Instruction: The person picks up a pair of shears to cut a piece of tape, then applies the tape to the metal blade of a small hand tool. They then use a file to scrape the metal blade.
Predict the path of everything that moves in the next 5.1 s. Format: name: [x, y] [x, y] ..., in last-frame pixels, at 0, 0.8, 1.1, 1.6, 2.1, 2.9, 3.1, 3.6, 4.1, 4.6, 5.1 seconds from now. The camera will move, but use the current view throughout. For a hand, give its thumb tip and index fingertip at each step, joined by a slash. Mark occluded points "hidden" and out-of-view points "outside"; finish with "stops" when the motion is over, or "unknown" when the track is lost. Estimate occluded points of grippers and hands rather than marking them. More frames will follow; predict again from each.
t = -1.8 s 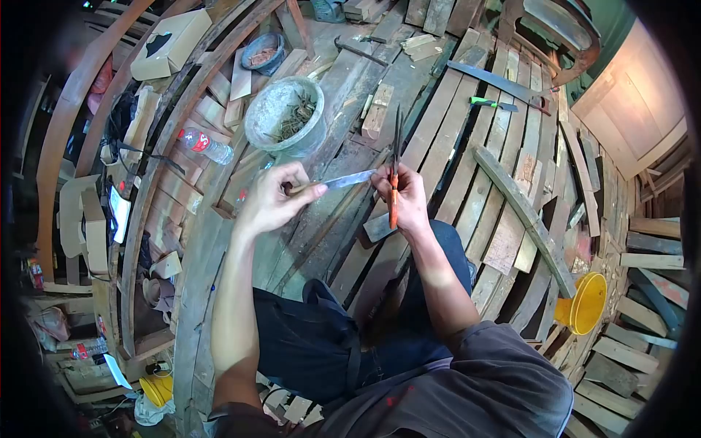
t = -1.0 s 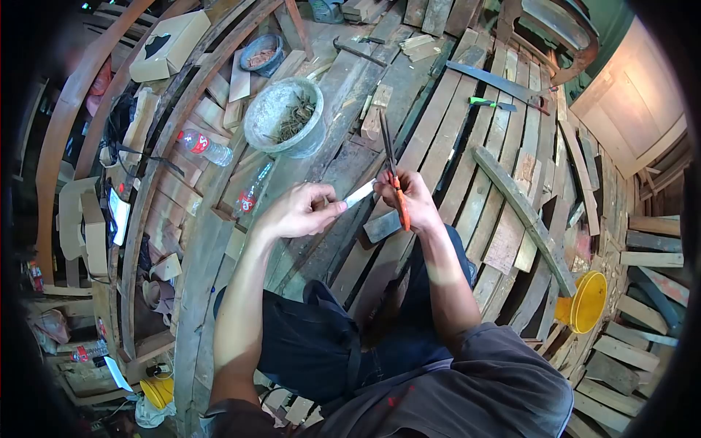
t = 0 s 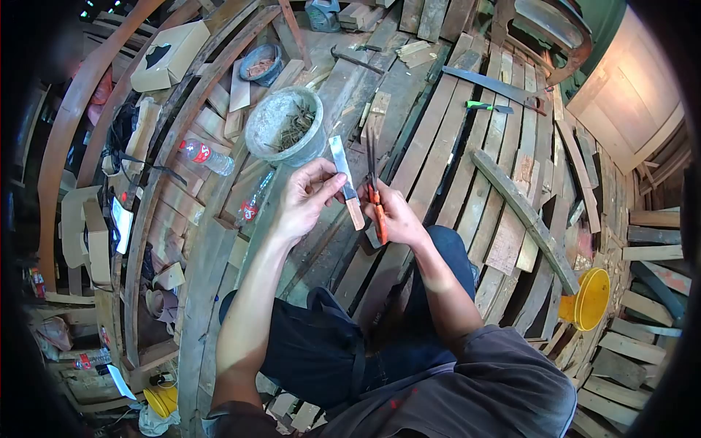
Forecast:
orange-handled scissors: [373, 188] [387, 177] [412, 168] [423, 170] [406, 176] [389, 181] [384, 185] [381, 188] [386, 182] [416, 176] [384, 189]
small flat blade with wooden handle: [346, 184] [320, 189] [345, 201] [361, 207] [355, 211] [345, 223] [345, 230] [343, 235] [342, 225] [363, 221] [348, 193]
left hand: [342, 178]/[339, 183] [320, 169]/[327, 182] [350, 183]/[353, 200] [365, 188]/[386, 208] [361, 193]/[361, 196] [358, 198]/[357, 200] [358, 197]/[357, 196] [357, 203]/[358, 198] [356, 189]/[359, 193] [377, 200]/[374, 209] [351, 171]/[346, 179]
right hand: [364, 207]/[364, 196] [371, 191]/[370, 189] [389, 179]/[384, 170] [392, 181]/[394, 180] [387, 186]/[388, 191] [371, 194]/[373, 197] [368, 199]/[368, 198] [367, 204]/[366, 203] [370, 200]/[368, 197] [391, 191]/[389, 190] [371, 201]/[375, 204]

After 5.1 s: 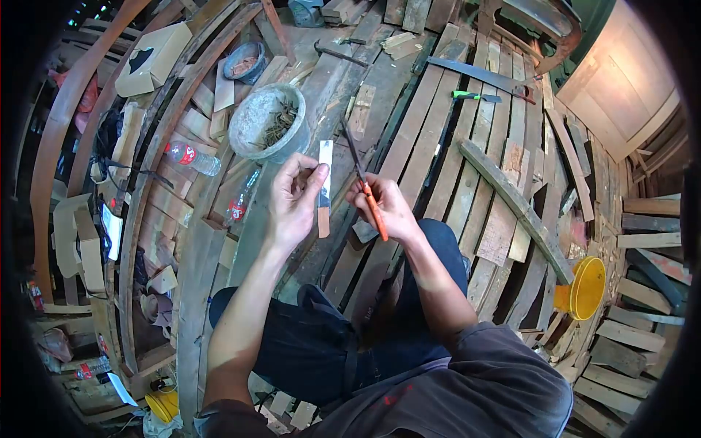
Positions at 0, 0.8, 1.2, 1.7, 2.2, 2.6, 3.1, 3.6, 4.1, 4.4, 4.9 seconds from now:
orange-handled scissors: [364, 183] [350, 190] [355, 190] [357, 189] [360, 185] [363, 184] [362, 182] [378, 171] [406, 162] stops
small flat blade with wooden handle: [324, 189] [329, 190] [337, 188] [339, 189] [342, 186] [345, 185] [339, 184] [336, 186] [351, 209] stops
left hand: [326, 166]/[322, 175] [326, 169]/[322, 177] [333, 170]/[328, 180] [334, 170]/[329, 178] [340, 167]/[334, 175] [340, 167]/[335, 174] [337, 164]/[332, 172] [335, 166]/[331, 174] [354, 191]/[349, 195] [356, 194]/[351, 199] [358, 194]/[356, 198]
right hand: [351, 196]/[355, 199] [344, 210]/[353, 212] [354, 210]/[359, 210] [356, 204]/[359, 208] [355, 199]/[364, 213] [360, 195]/[371, 214] [357, 199]/[366, 203] [362, 181]/[365, 192] [377, 168]/[373, 173] stops

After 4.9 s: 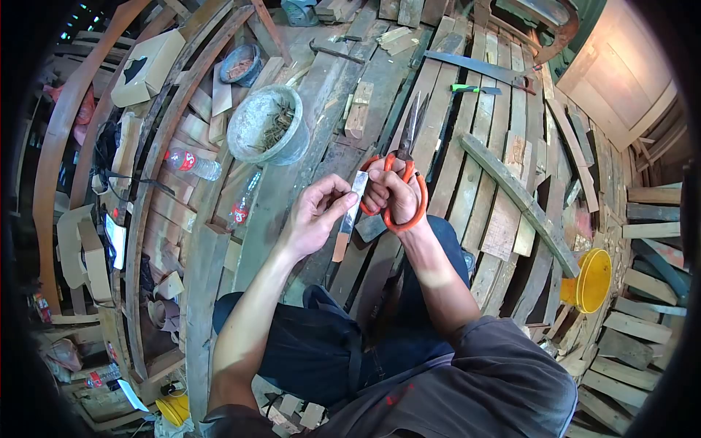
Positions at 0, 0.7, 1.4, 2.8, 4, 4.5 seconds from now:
orange-handled scissors: [402, 161] [395, 161] [397, 159] [363, 203] [202, 241] [132, 231]
small flat blade with wooden handle: [349, 217] [348, 216] [352, 214] [307, 205] hidden [108, 300]
left hand: [355, 198]/[353, 201] [351, 197]/[350, 200] [355, 195]/[354, 198] [304, 181]/[307, 186] [133, 272]/[135, 279] [110, 298]/[109, 304]
right hand: [375, 172]/[372, 175] [373, 169]/[376, 179] [376, 169]/[374, 173] [349, 197]/[365, 195] [183, 241]/[185, 234] [125, 231]/[126, 225]

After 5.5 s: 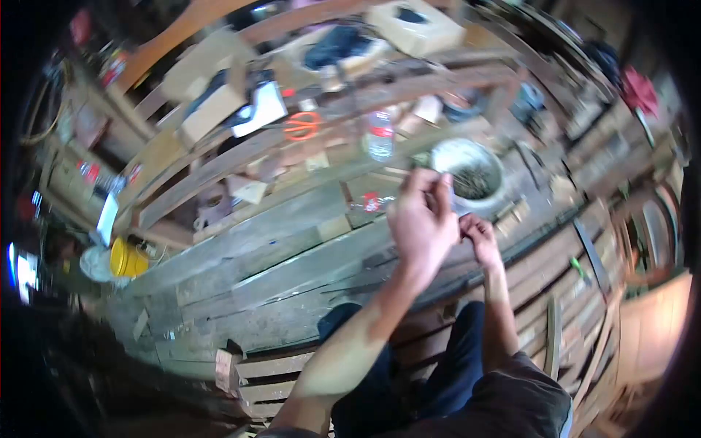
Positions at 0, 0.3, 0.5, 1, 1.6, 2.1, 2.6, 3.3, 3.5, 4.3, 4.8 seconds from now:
small flat blade with wooden handle: [533, 258] [562, 269] [591, 320] [603, 320] [523, 311] [500, 294] [494, 286] [498, 288] [503, 285] [487, 292] [504, 286]
left hand: [444, 178]/[437, 182] [564, 255]/[562, 255] [596, 309]/[592, 310] [608, 315]/[604, 313] [476, 282]/[465, 273] [478, 290]/[466, 285] stops
right hand: [465, 225]/[458, 228] [540, 305]/[530, 302] [579, 338]/[573, 338] [592, 343]/[591, 341] [523, 320]/[518, 319] [505, 300]/[500, 301] [496, 290]/[495, 296] [499, 289]/[499, 297] [505, 289]/[504, 297] [490, 296]/[492, 302] [507, 296]/[503, 304]

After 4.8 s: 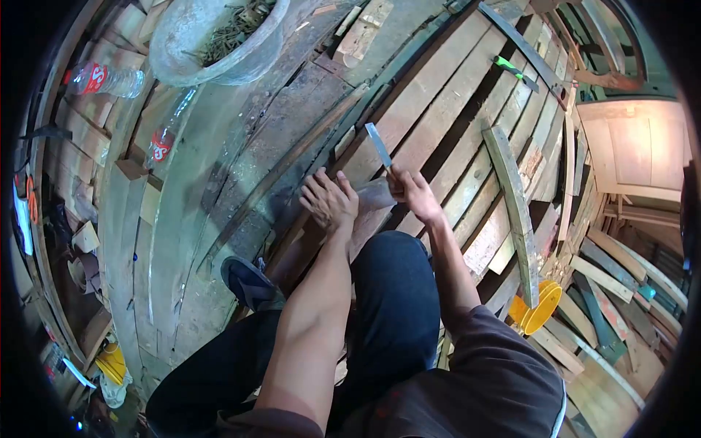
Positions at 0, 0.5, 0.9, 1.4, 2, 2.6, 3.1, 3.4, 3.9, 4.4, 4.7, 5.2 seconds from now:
small flat blade with wooden handle: [382, 152] [391, 178] [393, 182] [390, 195] [382, 190] [382, 191] [381, 195] [380, 195] [457, 170] hidden hidden hidden
left hand: [339, 173]/[323, 171] [340, 173]/[324, 172] [340, 173]/[326, 173] [341, 173]/[326, 175] [369, 178]/[332, 172] [375, 183]/[333, 172] [376, 183]/[334, 172] [374, 182]/[336, 173] [353, 174]/[334, 172] unknown
right hand: [396, 168]/[395, 185] [393, 196]/[381, 206] [398, 202]/[389, 209] [398, 211]/[404, 211] [385, 213]/[397, 212] [395, 208]/[383, 212] [384, 216]/[382, 223] [383, 215]/[375, 223] [456, 212]/[438, 231] unknown

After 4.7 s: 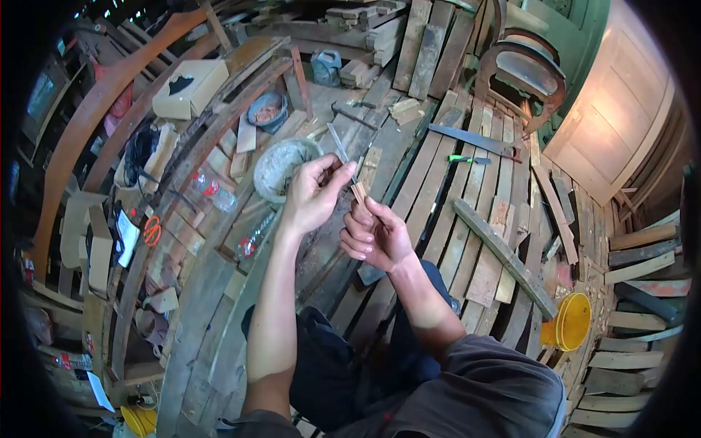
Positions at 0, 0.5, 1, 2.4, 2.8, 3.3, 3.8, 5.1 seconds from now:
small flat blade with wooden handle: [347, 165] [278, 130] [216, 201] [378, 177] [406, 161] [392, 155] [376, 154] [369, 162]
left hand: [350, 164]/[340, 182] [275, 144]/[279, 162] [235, 236]/[238, 228] [388, 203]/[386, 196] [407, 169]/[405, 172] [388, 156]/[389, 160] [371, 154]/[377, 156] [370, 160]/[372, 166]
right hand: [374, 194]/[371, 224] [309, 162]/[320, 195] [242, 232]/[244, 255] [395, 221]/[398, 227] [418, 193]/[414, 212] [394, 184]/[394, 184] [381, 185]/[388, 179] [375, 185]/[388, 184]

